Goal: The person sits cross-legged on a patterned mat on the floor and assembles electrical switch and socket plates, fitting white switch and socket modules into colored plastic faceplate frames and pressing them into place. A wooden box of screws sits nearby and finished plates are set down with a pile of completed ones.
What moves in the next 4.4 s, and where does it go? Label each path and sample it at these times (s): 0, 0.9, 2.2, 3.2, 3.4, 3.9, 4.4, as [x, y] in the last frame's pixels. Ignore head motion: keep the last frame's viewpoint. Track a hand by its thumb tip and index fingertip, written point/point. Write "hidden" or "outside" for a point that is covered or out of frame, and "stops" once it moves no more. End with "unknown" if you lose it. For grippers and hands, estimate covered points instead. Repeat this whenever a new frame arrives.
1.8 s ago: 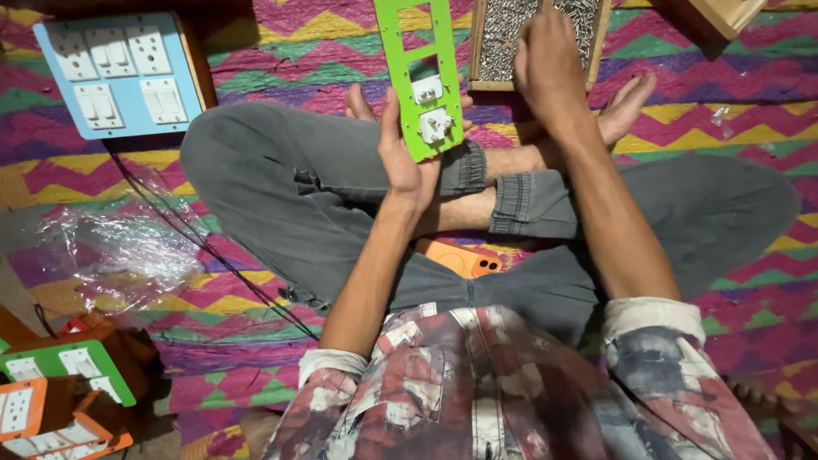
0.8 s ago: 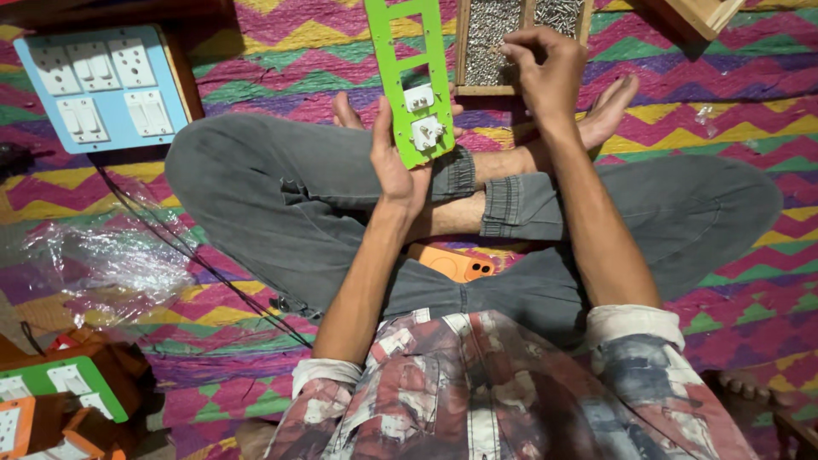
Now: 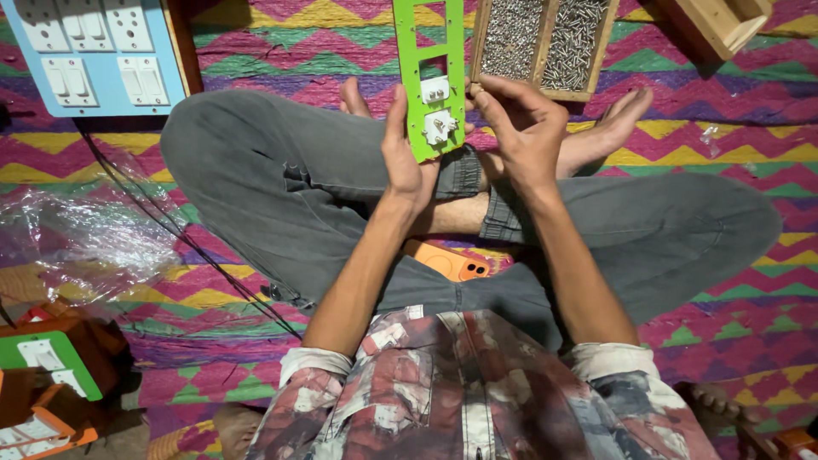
green faceplate frame: [431, 60] [433, 59] [440, 67] [444, 71] stops
small metal nut: [470, 84] [462, 95] [463, 91] [468, 101] [468, 100] [468, 100] hidden
left hand: [394, 95]/[414, 70] [399, 95]/[436, 81] [400, 97]/[438, 85] [401, 96]/[448, 83] stops
right hand: [482, 98]/[484, 81] [467, 104]/[471, 89] [467, 99]/[472, 86] [465, 113]/[486, 97] [464, 111]/[487, 107] [465, 115]/[485, 104] [465, 115]/[482, 98]

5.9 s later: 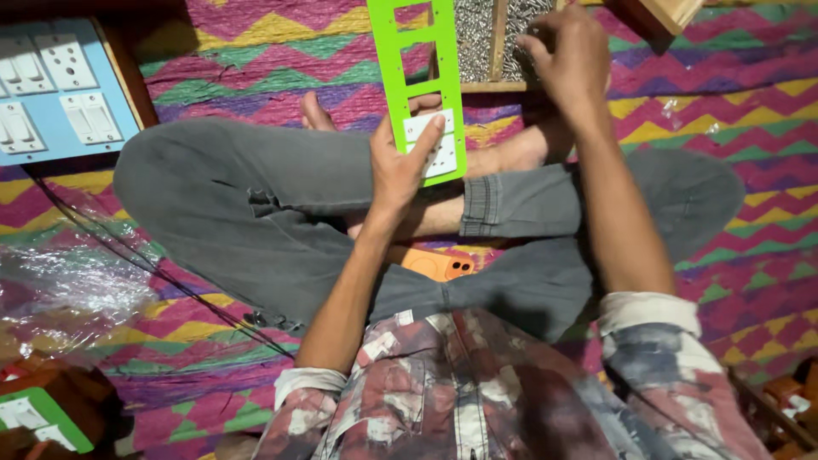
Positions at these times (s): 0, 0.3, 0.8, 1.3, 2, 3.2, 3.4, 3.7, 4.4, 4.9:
green faceplate frame: [419, 79] [428, 87] [418, 85] [422, 87] [431, 88] [407, 59] [437, 113] [467, 154] [380, 116] [398, 119]
small metal screw: hidden hidden [494, 81] [453, 119] [456, 125] hidden hidden hidden hidden hidden
left hand: [439, 121]/[432, 101] [444, 123]/[438, 98] [438, 118]/[429, 94] [442, 123]/[433, 98] [447, 127]/[436, 104] [465, 151]/[433, 99] [479, 173]/[500, 110] [475, 194]/[500, 133] [350, 110]/[408, 101] [364, 108]/[431, 102]
right hand: [525, 36]/[535, 19] [527, 35]/[535, 25] [502, 81]/[501, 76] [462, 123]/[462, 113] [464, 125]/[467, 116] [485, 109]/[475, 86] [539, 90]/[509, 94] [562, 85]/[516, 106] [451, 50]/[453, 29] [470, 32]/[474, 30]

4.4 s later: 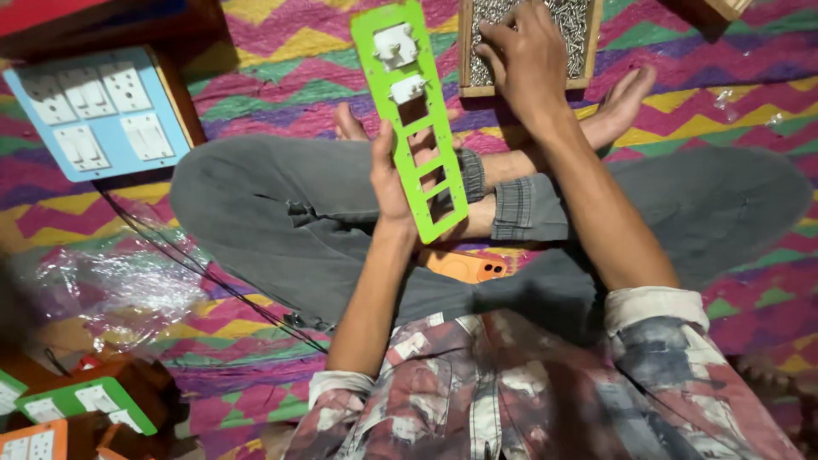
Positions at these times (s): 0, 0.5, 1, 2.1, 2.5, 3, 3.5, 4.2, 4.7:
green faceplate frame: [410, 123] [428, 126] [437, 124] [450, 126] [450, 127] [440, 125] stops
small metal nut: hidden [500, 25] [464, 84] [470, 90] [471, 91] [462, 85] stops
left hand: [381, 119]/[439, 106] [394, 116]/[462, 107] [399, 113]/[455, 101] [418, 114]/[464, 105] [418, 113]/[465, 103] [400, 113]/[459, 112] [401, 113]/[459, 108] stops
right hand: [482, 51]/[485, 29] [502, 31]/[507, 29] [472, 92]/[472, 76] [477, 95]/[481, 82] [474, 93]/[485, 83] [458, 119]/[468, 82] [460, 111]/[478, 88] [462, 111]/[481, 83] [462, 111]/[483, 93]

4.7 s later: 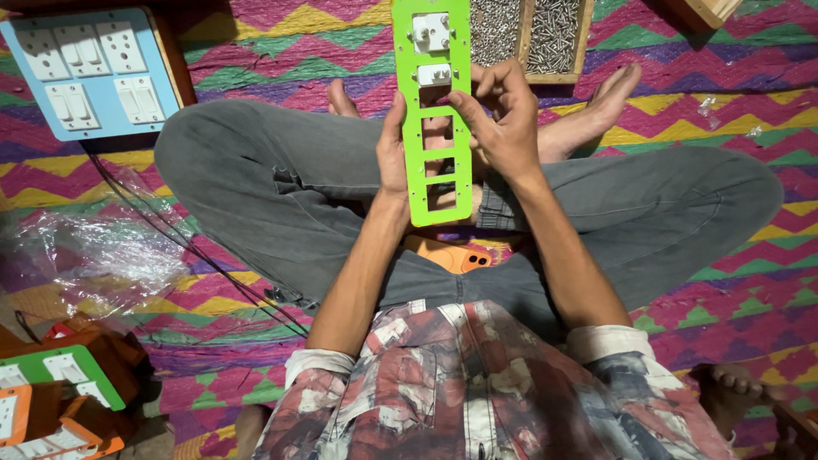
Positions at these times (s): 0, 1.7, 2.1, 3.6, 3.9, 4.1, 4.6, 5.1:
green faceplate frame: [435, 111] [465, 86] [484, 116] [498, 121] [494, 122] [497, 121] [489, 117] [481, 110]
white switch module: hidden hidden hidden hidden hidden outside [593, 52] [498, 115]
left hand: [393, 94]/[448, 89] [426, 113]/[397, 59] [468, 130]/[469, 115] [484, 133]/[481, 114] [485, 134]/[480, 115] [485, 133]/[481, 114] [467, 126]/[466, 113] [459, 124]/[457, 105]
right hand: [453, 95]/[474, 78] [490, 84]/[492, 36] [521, 64]/[504, 45] unknown

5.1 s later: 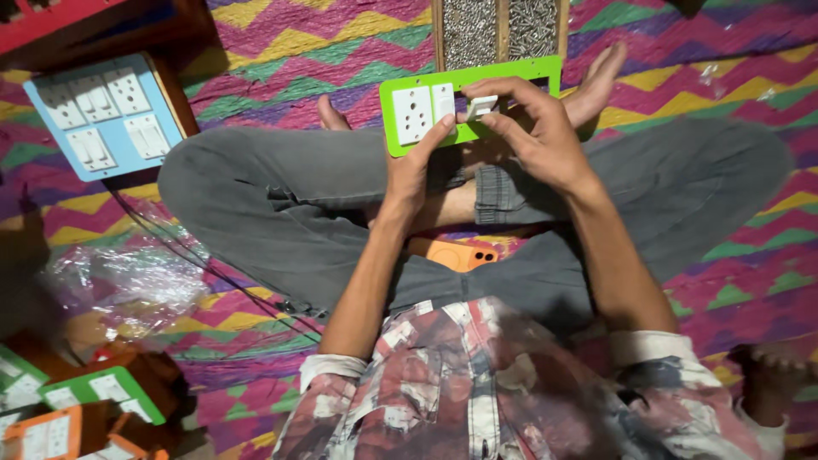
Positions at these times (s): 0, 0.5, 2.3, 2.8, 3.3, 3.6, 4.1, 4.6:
green faceplate frame: [468, 105] [477, 116] [482, 136] stops
white switch module: [482, 107] [472, 116] [470, 136] [474, 140] stops
small metal screw: hidden hidden hidden hidden hidden [527, 55] [509, 105] [487, 128]
left hand: [448, 121]/[444, 103] [452, 131]/[448, 110] [469, 140]/[455, 117] stops

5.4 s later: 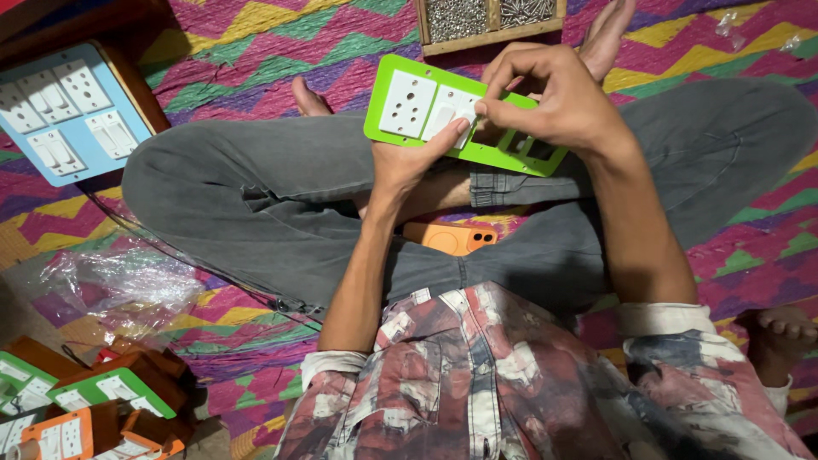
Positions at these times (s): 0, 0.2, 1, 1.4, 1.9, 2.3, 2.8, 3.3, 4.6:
green faceplate frame: [470, 116] [469, 113] [387, 150] [403, 205] [432, 153] [451, 132] [453, 118] stops
white switch module: [463, 121] [462, 118] [362, 152] [390, 202] [419, 152] [455, 134] [453, 121] stops
small metal screw: [478, 105] [477, 99] hidden hidden hidden [494, 63] [464, 108] stops
left hand: [460, 125]/[445, 97] [459, 122]/[442, 96] [354, 162]/[296, 86] [369, 205]/[330, 103] [405, 162]/[341, 87] [450, 142]/[432, 103] [453, 125]/[435, 86] [456, 132]/[440, 98] [449, 121]/[434, 84]
right hand: [480, 110]/[487, 105] [484, 100]/[493, 95] [495, 85]/[500, 70] [497, 73]/[495, 62] [490, 78]/[496, 73] [503, 61]/[506, 52] [476, 110]/[477, 99] [475, 117]/[483, 107] [468, 102]/[491, 83]

